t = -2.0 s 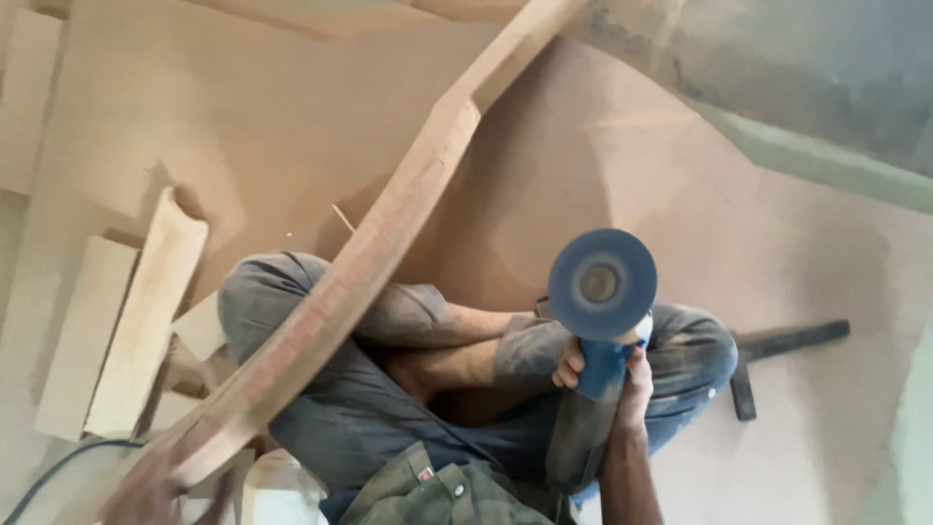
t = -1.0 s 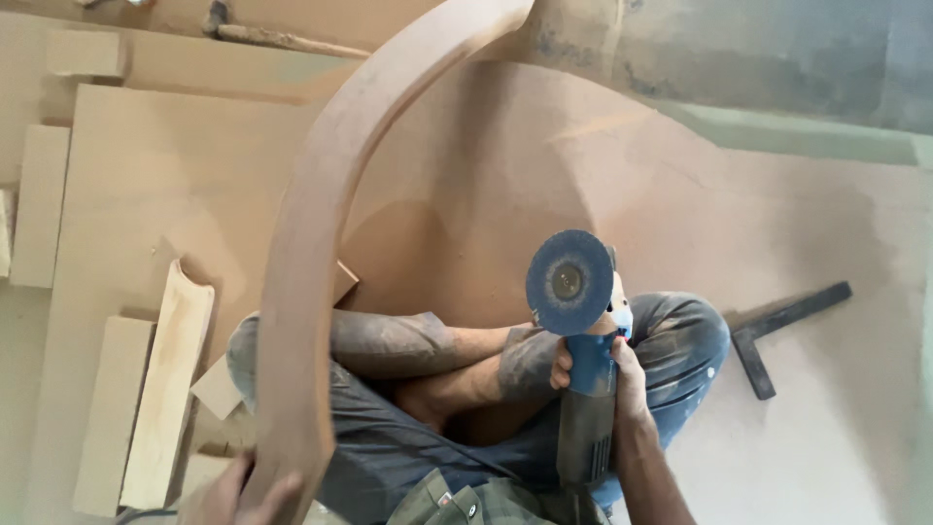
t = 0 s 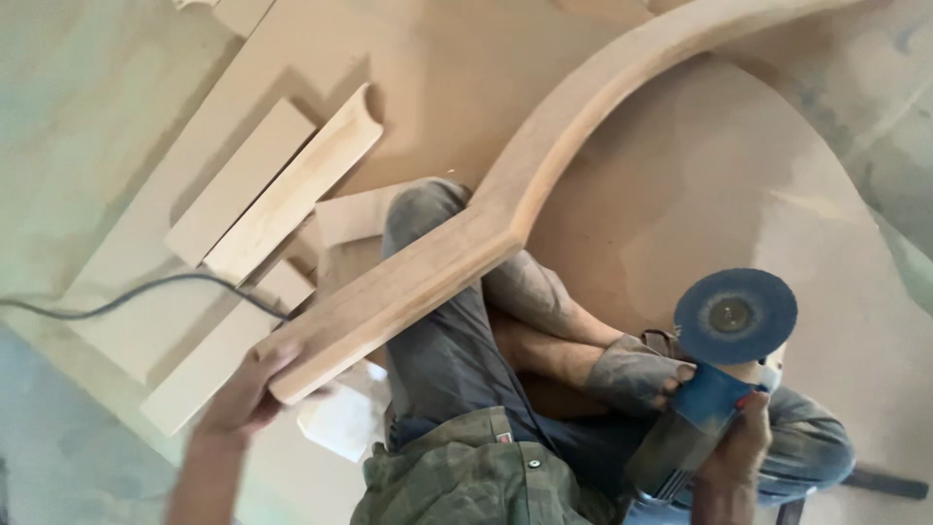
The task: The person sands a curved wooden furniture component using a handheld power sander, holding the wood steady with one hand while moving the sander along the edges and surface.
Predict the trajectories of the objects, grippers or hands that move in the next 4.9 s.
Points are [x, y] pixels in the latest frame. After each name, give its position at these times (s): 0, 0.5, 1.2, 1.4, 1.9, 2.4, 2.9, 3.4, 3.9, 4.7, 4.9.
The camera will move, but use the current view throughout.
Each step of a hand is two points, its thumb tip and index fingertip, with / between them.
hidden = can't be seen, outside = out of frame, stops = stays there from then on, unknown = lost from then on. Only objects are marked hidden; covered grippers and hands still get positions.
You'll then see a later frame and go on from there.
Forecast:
long curved wooden piece: [615, 66] [616, 63] [583, 81] [573, 87] [549, 92] [534, 100] [536, 106] [545, 114] [578, 105] [550, 115] [555, 120]
blue handheld power sander: [707, 394] [692, 400] [647, 356] [624, 350] [567, 344] [516, 347] [544, 323] [509, 353] [692, 261] [479, 360] [489, 352]
left hand: [290, 337]/[301, 332] [410, 285]/[413, 263] [411, 267]/[436, 252] [407, 267]/[439, 253] [413, 268]/[445, 255] [414, 272]/[443, 255] [401, 272]/[436, 256] [399, 272]/[433, 258] [399, 273]/[434, 259] [393, 268]/[426, 257] [389, 265]/[422, 254]
right hand: [767, 398]/[705, 357] [721, 397]/[695, 350] [676, 334]/[649, 307] [596, 376]/[646, 301] [545, 390]/[592, 298] [503, 390]/[538, 299] [533, 365]/[568, 281] [503, 395]/[534, 314] [659, 280]/[720, 223] [486, 402]/[501, 311] [494, 394]/[518, 306]

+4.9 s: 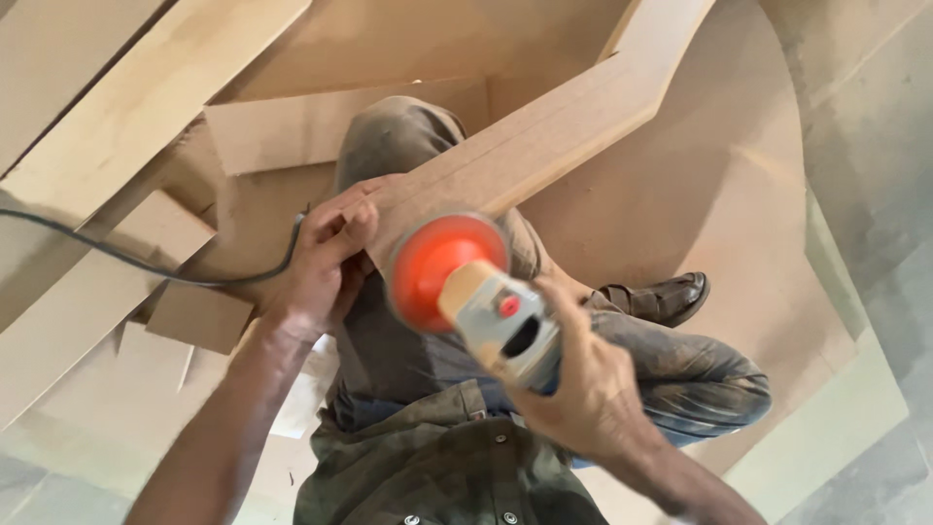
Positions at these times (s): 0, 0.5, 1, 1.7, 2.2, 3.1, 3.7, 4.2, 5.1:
long curved wooden piece: [671, 22] outside [718, 5] outside outside [741, 9] [701, 25] outside outside
blue handheld power sander: [503, 328] [746, 240] [675, 310] [530, 334] [644, 267] [732, 213] [479, 353] [747, 225] [736, 342]
left hand: [368, 206]/[404, 182] [368, 216]/[404, 195] [392, 219]/[415, 188] [393, 215]/[421, 186] [390, 229]/[423, 194] [384, 230]/[413, 192] [369, 220]/[400, 186] [365, 230]/[387, 199] [93, 373]/[21, 271]
right hand: [504, 374]/[549, 277] [709, 247]/[777, 204] [635, 336]/[703, 269] [514, 383]/[565, 277] [602, 305]/[683, 224] [688, 230]/[773, 174] [496, 402]/[527, 301] [704, 239]/[780, 195] [706, 348]/[752, 309]

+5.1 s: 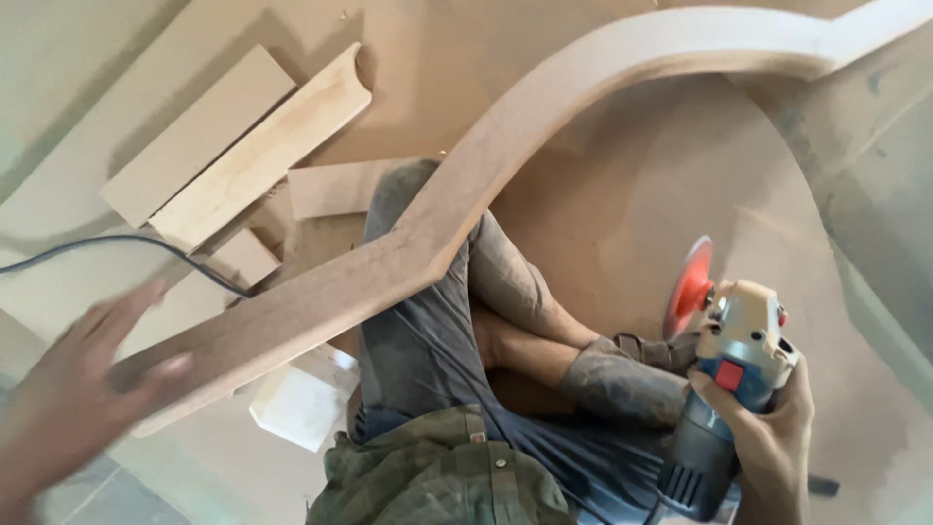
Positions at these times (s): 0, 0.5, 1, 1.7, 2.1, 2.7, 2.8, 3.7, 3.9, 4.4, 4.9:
long curved wooden piece: [598, 61] [562, 88] [558, 139] [574, 127] [571, 146] [605, 139] [610, 141] [608, 138] [616, 140] [604, 171] [485, 168]
blue handheld power sander: [729, 372] [702, 369] [596, 317] [473, 295] [658, 240] [478, 301] [510, 276] [534, 273] [495, 297] [765, 255] [801, 321]
left hand: [182, 362]/[155, 287] [337, 325]/[325, 240] [318, 243]/[331, 193] [318, 241]/[343, 188] [322, 258]/[345, 192] [330, 265]/[352, 193] [328, 273]/[352, 194] [335, 253]/[362, 190] [340, 252]/[364, 192] [312, 323]/[330, 223] [191, 371]/[179, 312]
right hand: [698, 378]/[741, 339] [672, 374]/[719, 330] [562, 352]/[628, 275] [487, 349]/[511, 249] [629, 257]/[688, 201] [499, 351]/[518, 251] [520, 326]/[561, 244] [530, 314]/[578, 241] [504, 348]/[530, 252] [732, 257]/[791, 241] [771, 310]/[821, 299]

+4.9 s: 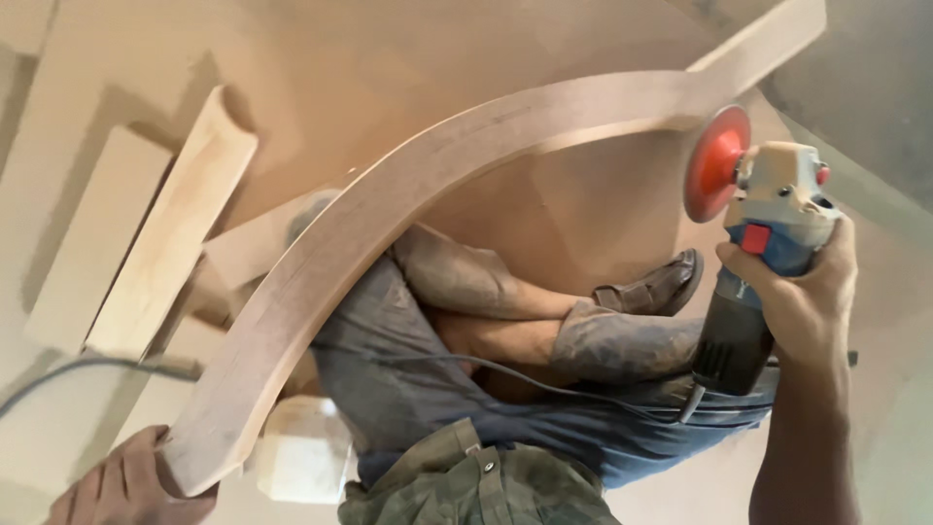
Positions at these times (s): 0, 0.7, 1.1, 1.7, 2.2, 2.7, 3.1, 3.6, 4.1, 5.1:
long curved wooden piece: [408, 178] [370, 251] [336, 235] [325, 265] [351, 239] [384, 247] [360, 251] [346, 280] [331, 287] hidden
blue handheld power sander: [765, 248] [697, 280] [706, 298] [500, 299] [423, 301] [647, 123] [463, 288] [655, 138] [657, 210] [508, 231]
left hand: [185, 482]/[150, 438] [346, 413]/[262, 393] [290, 351]/[259, 375] [265, 348]/[272, 401] [269, 376]/[279, 384] [281, 405]/[283, 410] [268, 397]/[275, 397] [256, 404]/[264, 403] [236, 449]/[255, 453] unknown
right hand: [727, 247]/[784, 215] [663, 293]/[715, 248] [668, 311]/[724, 257] [490, 349]/[517, 247] [444, 349]/[441, 250] [614, 150]/[673, 84] [489, 328]/[495, 229] [628, 157]/[674, 106] [637, 231]/[662, 181] [515, 281]/[548, 189]

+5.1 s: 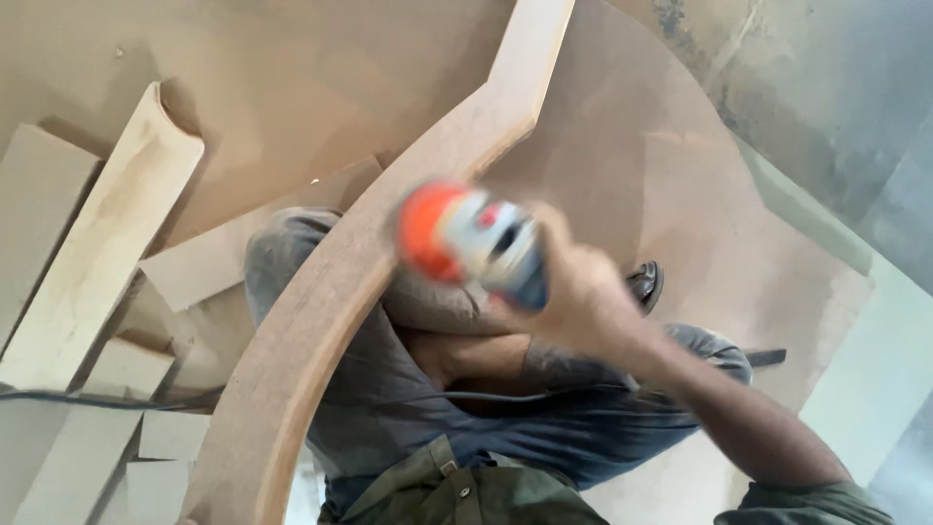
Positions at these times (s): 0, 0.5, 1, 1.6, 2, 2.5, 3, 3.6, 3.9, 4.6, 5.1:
long curved wooden piece: hidden hidden hidden [251, 196] [287, 154] [305, 181] [246, 153] [300, 117] [328, 81] [337, 80] [339, 89]
blue handheld power sander: [493, 251] [527, 247] [659, 148] [646, 261] [647, 261] [636, 260] [629, 256] [628, 258] [629, 253] [610, 259] [579, 265]
right hand: [501, 302]/[532, 208] [529, 295]/[568, 205] [628, 184]/[676, 123] [661, 259]/[635, 235] [668, 249]/[641, 227] [650, 243]/[625, 230] [639, 242]/[614, 235] [645, 244]/[621, 229] [643, 235]/[622, 220] [624, 249]/[606, 230] [627, 238]/[569, 223]

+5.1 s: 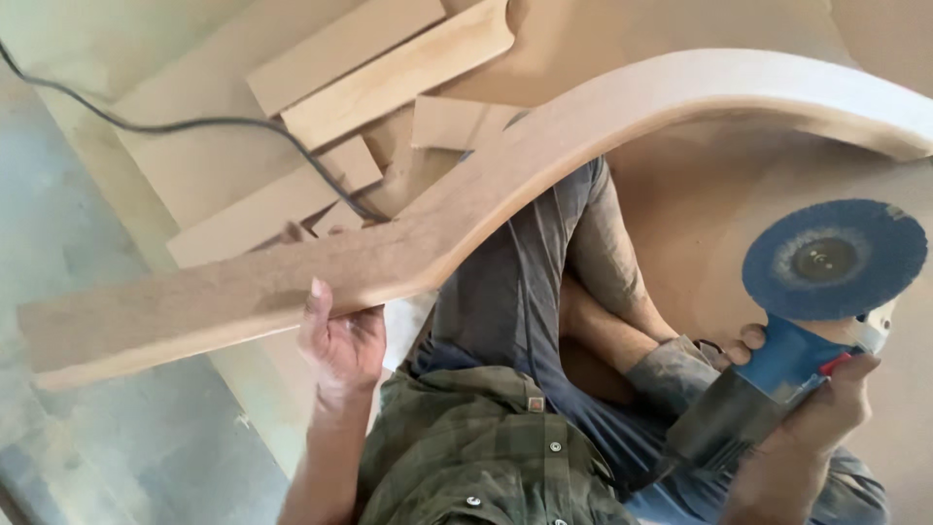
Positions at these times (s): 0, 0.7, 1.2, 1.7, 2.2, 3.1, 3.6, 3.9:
long curved wooden piece: [671, 88] [677, 102] [677, 113] [679, 118] [679, 113] [678, 115] [690, 115] [699, 102]
blue handheld power sander: [787, 357] [769, 335] [588, 332] [632, 291] [704, 251] [637, 280] [551, 356] [718, 224]
left hand: [326, 285]/[303, 234] [356, 291]/[335, 246] [359, 296]/[344, 259] [367, 300]/[345, 258] [366, 305]/[342, 264] [355, 295]/[335, 256] stops
right hand: [880, 364]/[795, 318] [735, 348]/[784, 288] [583, 381]/[627, 270] [617, 345]/[667, 242] [679, 293]/[728, 211] [613, 328]/[673, 241] [575, 405]/[602, 298] [671, 267]/[740, 190]

